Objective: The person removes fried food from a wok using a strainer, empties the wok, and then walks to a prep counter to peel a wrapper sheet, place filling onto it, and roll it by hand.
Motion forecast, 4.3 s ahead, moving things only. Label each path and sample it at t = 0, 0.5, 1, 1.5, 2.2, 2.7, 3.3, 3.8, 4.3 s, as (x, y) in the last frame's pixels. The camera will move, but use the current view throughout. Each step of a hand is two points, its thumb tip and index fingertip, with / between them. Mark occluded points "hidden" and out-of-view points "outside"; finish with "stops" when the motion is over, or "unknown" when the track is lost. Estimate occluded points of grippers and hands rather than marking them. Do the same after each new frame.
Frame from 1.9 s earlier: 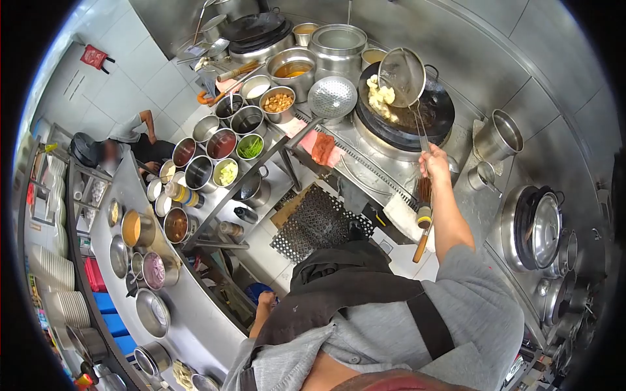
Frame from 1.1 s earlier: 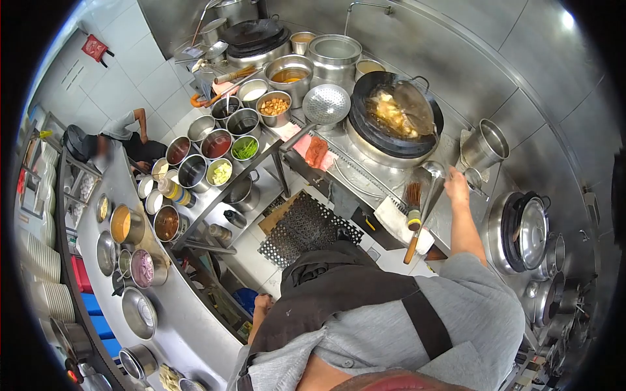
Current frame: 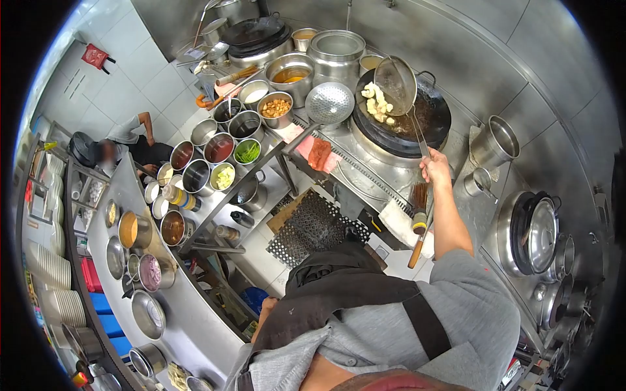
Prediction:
wire mesh strainer: (395, 86) (425, 88) (404, 99) (410, 100) (400, 91) (398, 87) (440, 104) (419, 96) (403, 85)
pale fried food pieces: (377, 103) (390, 116) (380, 107) (381, 105) (390, 107) stops
left hand: (282, 303)/(282, 300) (275, 291)/(276, 289) (276, 305)/(273, 302) (277, 298)/(277, 294) (275, 291)/(277, 289) (279, 300)/(280, 298) stops
right hand: (424, 158)/(422, 148) (445, 163)/(446, 150) (414, 157)/(417, 152) (429, 170)/(429, 164) (429, 166)/(430, 154) (433, 167)/(431, 154) (458, 179)/(460, 168) (428, 146)/(433, 140) (437, 158)/(438, 147)

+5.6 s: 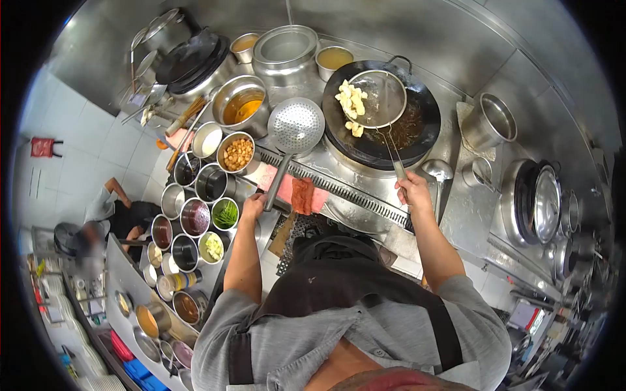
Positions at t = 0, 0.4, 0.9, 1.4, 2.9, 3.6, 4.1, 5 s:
wire mesh strainer: (377, 100) (359, 94) (304, 97) (400, 104) (393, 123) (409, 89) (393, 105) (449, 101)
perforated steel skimmer: (295, 127) (292, 131) (291, 135) (283, 139) (285, 142) (290, 135) stops
pale fried food pieces: (351, 102) (299, 97) (273, 141) (268, 146) (280, 146) (286, 140) (289, 139) (294, 137)
left hand: (265, 198)/(263, 196) (273, 192)/(272, 189) (263, 205)/(264, 199) (257, 211)/(258, 206) (262, 201)/(262, 199) (265, 192)/(265, 194) (266, 191)/(266, 192) (270, 192)/(270, 189)
right hand: (400, 180)/(397, 175) (388, 185)/(387, 178) (367, 199)/(367, 183) (412, 188)/(415, 177) (412, 208)/(410, 205) (417, 181)/(417, 173) (395, 174)/(395, 172) (459, 165)/(465, 155)

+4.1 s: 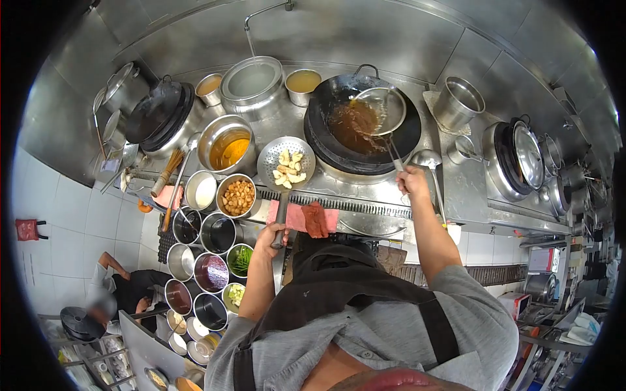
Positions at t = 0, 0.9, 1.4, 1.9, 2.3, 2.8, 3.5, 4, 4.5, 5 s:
wire mesh strainer: (379, 111) (423, 94) (419, 93) (467, 93) stops
perforated steel skimmer: (286, 165) (293, 163) (298, 171) (304, 210) (309, 333) outside outside outside (281, 330) (307, 198)
pale fried food pieces: (289, 169) (289, 167) (285, 170) (291, 182) (285, 275) (276, 366) outside stops
left hand: (283, 225)/(283, 226) (289, 225)/(287, 222) (308, 218)/(308, 219) (345, 263)/(338, 258) (361, 354)/(352, 347) outside outside outside (353, 367)/(335, 354) (326, 277)/(312, 265)
right hand: (400, 174)/(399, 172) (449, 148)/(451, 137) (459, 148)/(457, 140) (483, 133)/(483, 137) (455, 157)/(453, 147) (375, 299)/(369, 295) (433, 279)/(431, 275) (400, 284)/(397, 281) (409, 261)/(408, 258) (398, 227)/(393, 224)

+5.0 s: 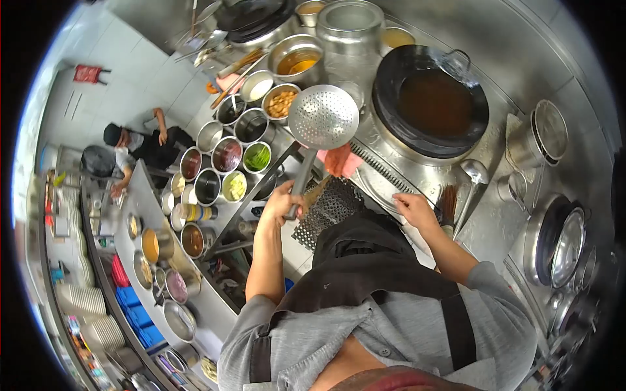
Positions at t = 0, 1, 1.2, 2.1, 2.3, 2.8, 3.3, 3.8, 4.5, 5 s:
perforated steel skimmer: (323, 118) (347, 94) stops
black wok: (432, 100) (432, 100) (432, 100) (432, 100) (432, 100) (433, 98) (431, 99) (430, 101) (509, 87) (530, 84)
folded red-brown cloth: (337, 160) (338, 157) (346, 159) (376, 146) (385, 130) (402, 127) (409, 139) (407, 133) (505, 97) (546, 85)
left hand: (303, 201)/(302, 186) (336, 158)/(330, 148) (344, 163)/(343, 153) (378, 141)/(378, 136) (384, 117)/(384, 121) (406, 122)/(404, 114) (410, 138)/(409, 123) (404, 129)/(406, 115) (501, 90)/(503, 82) (545, 75)/(545, 74)
right hand: (400, 203)/(398, 198) (431, 164)/(440, 146) (495, 202)/(531, 208) (548, 209)/(551, 207) (555, 217)/(559, 213) (530, 261)/(534, 261) (441, 309)/(441, 309) (438, 311)/(436, 312) (418, 322)/(417, 321) (410, 328)/(409, 326)

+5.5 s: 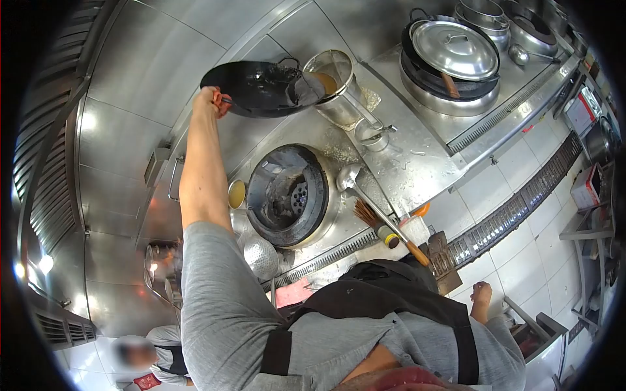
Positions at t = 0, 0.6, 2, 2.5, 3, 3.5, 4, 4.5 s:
black wok: (262, 89) (245, 90) (276, 199) stops
folded red-brown cloth: (217, 99) (191, 105) (272, 251) (285, 289) (281, 289) (287, 291) stops
steel ladle with wooden handle: (378, 212) (378, 212) (378, 212) (373, 209) (291, 173) (212, 214) (211, 222) (252, 223)
left hand: (220, 89)/(221, 92) (189, 98)/(190, 97) (267, 248)/(266, 244) (285, 287)/(275, 288) (283, 289)/(274, 291) (294, 321)/(288, 318) (348, 357)/(351, 359) (339, 328)/(338, 328)
right hand: (476, 285)/(476, 286) (463, 228)/(464, 225) (344, 122)/(344, 122) (407, 254)/(408, 243) (326, 236)/(328, 228) (220, 226)/(219, 223) (209, 233)/(211, 232) (256, 232)/(258, 230)

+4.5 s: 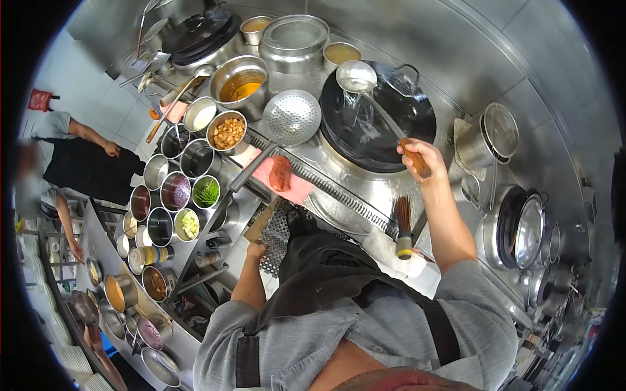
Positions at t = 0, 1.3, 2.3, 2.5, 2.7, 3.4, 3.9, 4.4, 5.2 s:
steel ladle with wooden handle: (384, 115) (296, 40) (465, 133) (478, 144) (460, 150) (414, 168) stops
left hand: (267, 247)/(263, 243) (245, 270)/(244, 270) (253, 243)/(251, 237) (263, 241)/(261, 236) (279, 250)/(276, 245) (279, 322)/(277, 322) (301, 365)/(300, 363) (352, 366)/(351, 365) (395, 376)/(387, 376)
right hand: (410, 145)/(403, 140) (297, 53)/(300, 54) (470, 156)/(471, 156) (480, 187)/(482, 177) (471, 213)/(475, 194) (346, 265)/(340, 260) (309, 308)/(307, 304) (331, 300)/(335, 296) (375, 310)/(371, 309)

